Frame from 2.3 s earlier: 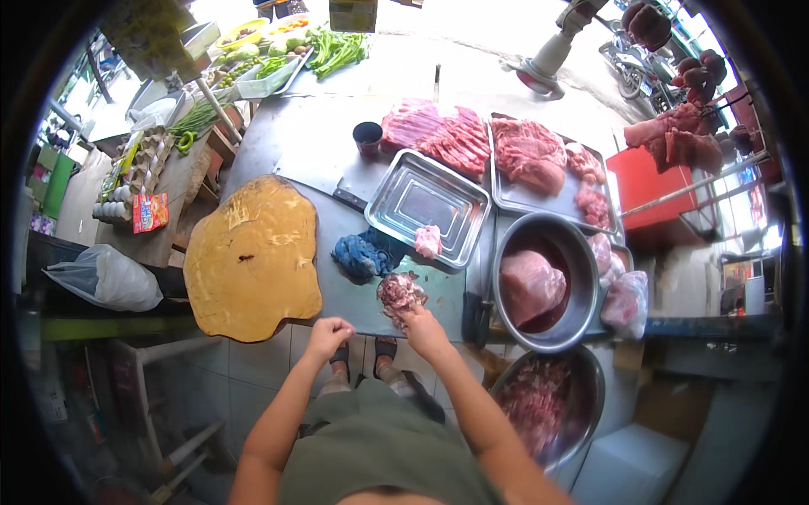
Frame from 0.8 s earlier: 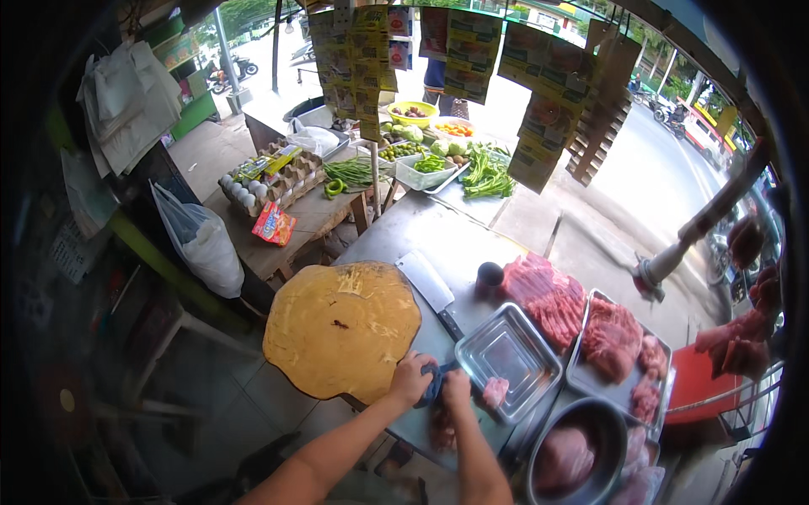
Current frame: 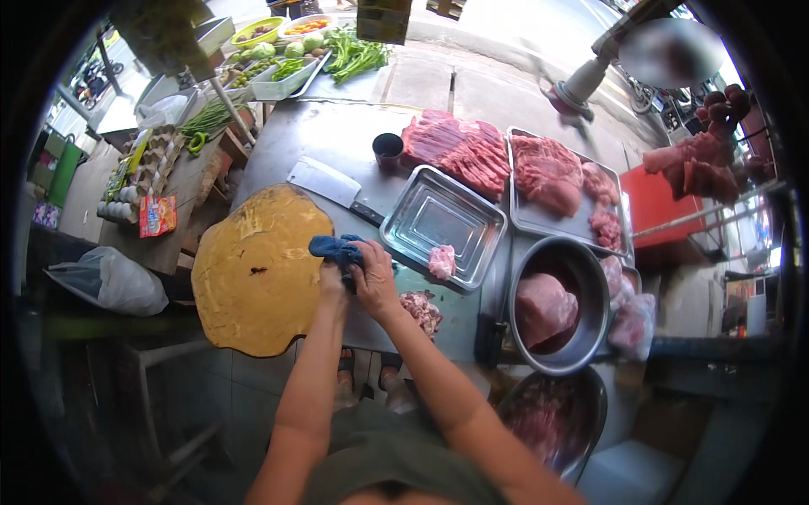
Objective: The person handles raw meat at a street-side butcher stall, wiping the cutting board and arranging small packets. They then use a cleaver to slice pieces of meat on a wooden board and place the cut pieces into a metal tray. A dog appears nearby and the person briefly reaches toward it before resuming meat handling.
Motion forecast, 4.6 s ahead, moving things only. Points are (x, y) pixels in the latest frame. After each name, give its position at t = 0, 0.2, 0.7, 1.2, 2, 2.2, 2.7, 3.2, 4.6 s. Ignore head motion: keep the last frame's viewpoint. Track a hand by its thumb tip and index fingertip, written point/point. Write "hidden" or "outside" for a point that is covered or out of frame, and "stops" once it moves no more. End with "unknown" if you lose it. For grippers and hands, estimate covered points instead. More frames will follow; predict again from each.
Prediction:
blue cloth rag: (338, 250) (341, 228) (484, 189) (481, 211) (476, 204) (478, 210) (435, 210) (424, 206) (361, 300)
small rectangular steel tray: (444, 227) (444, 227) (444, 227) (444, 231) (441, 234) (438, 232) (420, 239) (400, 223) (437, 218)
left hand: (334, 246)/(351, 240) (333, 228)/(344, 220) (343, 257)/(342, 239) (341, 272)/(342, 268) (339, 275)/(341, 270) (340, 272)/(342, 267) (339, 271)/(341, 266) (338, 269)/(343, 252) (336, 266)/(341, 250)
right hand: (348, 266)/(352, 241) (355, 238)/(366, 219) (491, 188)/(505, 187) (473, 236)/(487, 207) (486, 226)/(491, 204) (489, 224)/(491, 205) (420, 240)/(435, 203) (414, 224)/(437, 193) (413, 258)/(411, 241)

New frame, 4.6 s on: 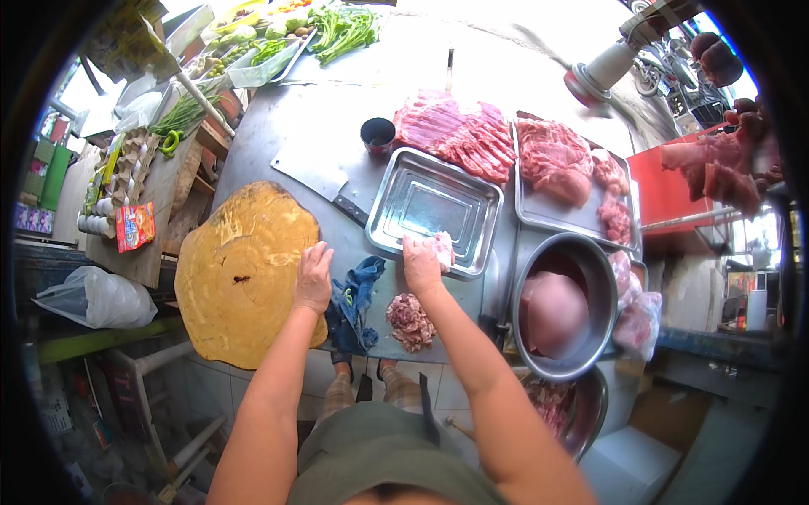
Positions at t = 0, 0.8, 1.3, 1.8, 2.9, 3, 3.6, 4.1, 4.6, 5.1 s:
small pink piece of pork: (441, 250) (441, 250) (448, 246) (444, 243) (305, 271) (300, 266) (267, 279) stops
left hand: (324, 268)/(330, 250) (321, 269)/(328, 256) (325, 263)/(328, 258) (326, 263)/(330, 257) (302, 257)/(311, 255) (297, 252)/(305, 253) (286, 298)/(270, 277) (349, 315)/(376, 283) (345, 315)/(376, 286) (350, 310)/(376, 286)
right hand: (409, 254)/(407, 236) (457, 291)/(461, 280) (435, 243)/(448, 242) (438, 239)/(438, 233) (430, 323)/(429, 309) (454, 334)/(455, 320) (458, 329)/(475, 314) (422, 314)/(446, 293) (444, 295)/(461, 283) (455, 300)/(452, 282)

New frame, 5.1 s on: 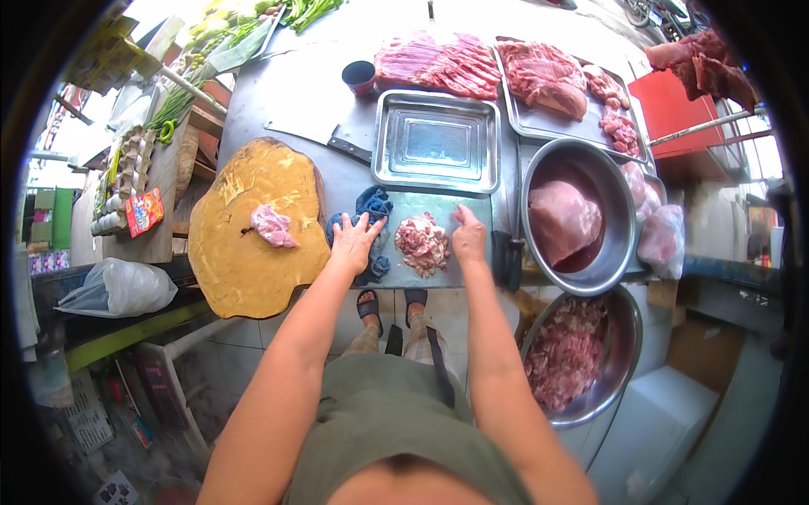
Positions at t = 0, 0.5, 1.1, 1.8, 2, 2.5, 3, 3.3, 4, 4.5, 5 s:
left hand: (360, 246)/(382, 219) (368, 258)/(365, 243) (306, 289)/(275, 263) (312, 288)/(277, 261) (311, 288)/(275, 262) (295, 290)/(263, 261) stops
right hand: (465, 222)/(459, 204) (377, 232)/(375, 207) (369, 238)/(361, 219) (360, 251)/(351, 226) (364, 248)/(362, 242) (374, 287)/(368, 274) (481, 317)/(485, 304) (470, 372)/(475, 371) (484, 337)/(490, 329) (483, 357)/(488, 353) (479, 350)/(484, 345)

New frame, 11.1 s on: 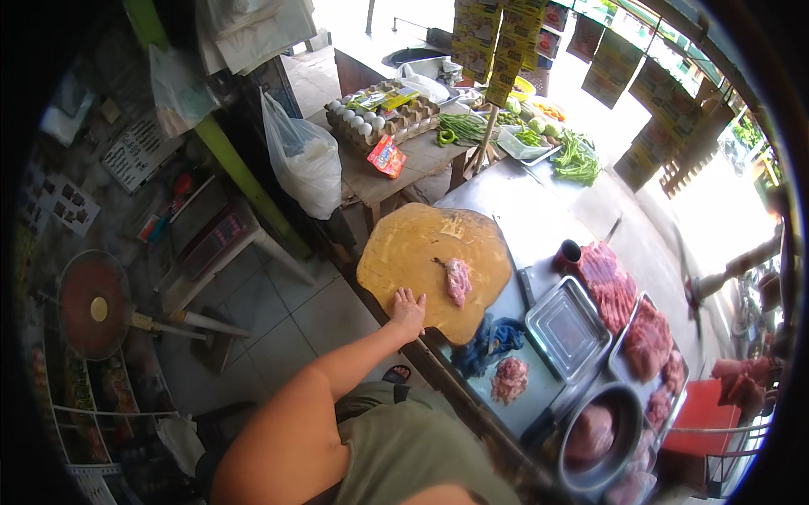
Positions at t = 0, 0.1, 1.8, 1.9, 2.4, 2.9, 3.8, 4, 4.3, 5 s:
yellow-green seasoning sachets: (379, 98) (379, 98) hidden hidden (391, 112) (396, 73) (386, 95) (374, 78) (353, 155) (379, 186)
red-orange seasoning packet: (387, 157) (387, 157) (387, 157) (387, 157) (387, 157) (387, 157) (387, 157) (387, 157) (387, 157) (427, 155)
left hand: (422, 332)/(420, 293) (422, 332)/(420, 293) (410, 109)/(398, 99) (410, 109)/(398, 100) (404, 103)/(402, 97) (393, 64)/(395, 64) (380, 96)/(383, 92) (368, 81)/(369, 76) (350, 159)/(350, 153) (370, 188)/(369, 174)
right hand: (471, 462)/(473, 460) (472, 461)/(474, 459) (474, 279)/(481, 279) (478, 280)/(492, 277) (468, 283)/(502, 278) (469, 287)/(504, 282) (471, 287)/(497, 285) (469, 279)/(492, 276) (403, 201)/(417, 179) (440, 178)/(439, 176)

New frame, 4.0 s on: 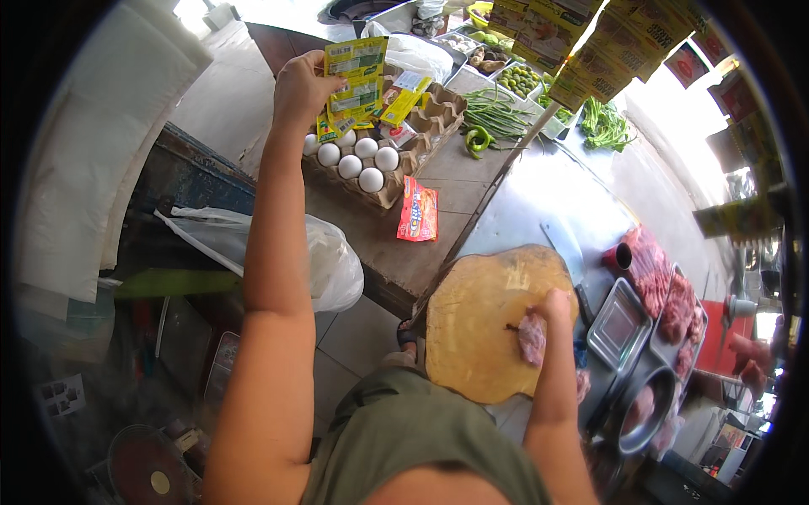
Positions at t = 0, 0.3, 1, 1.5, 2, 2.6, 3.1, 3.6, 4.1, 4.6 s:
yellow-green seasoning sachets: (355, 78) (387, 261) (407, 243) (400, 242) stops
red-orange seasoning packet: (418, 211) (418, 211) (482, 204) (477, 251) (534, 263) hidden hidden hidden hidden hidden
left hand: (343, 85)/(339, 73) (377, 258)/(371, 245) (393, 246)/(384, 225) (458, 230)/(463, 224) (520, 230)/(519, 230) (450, 298)/(456, 283) (454, 302)/(458, 281) (452, 302)/(458, 281) (468, 307)/(470, 287) (460, 275)/(459, 267)
right hand: (528, 310)/(548, 296) (443, 253)/(455, 219) (493, 219)/(489, 214) (491, 249)/(490, 234) (537, 248)/(538, 241) unknown

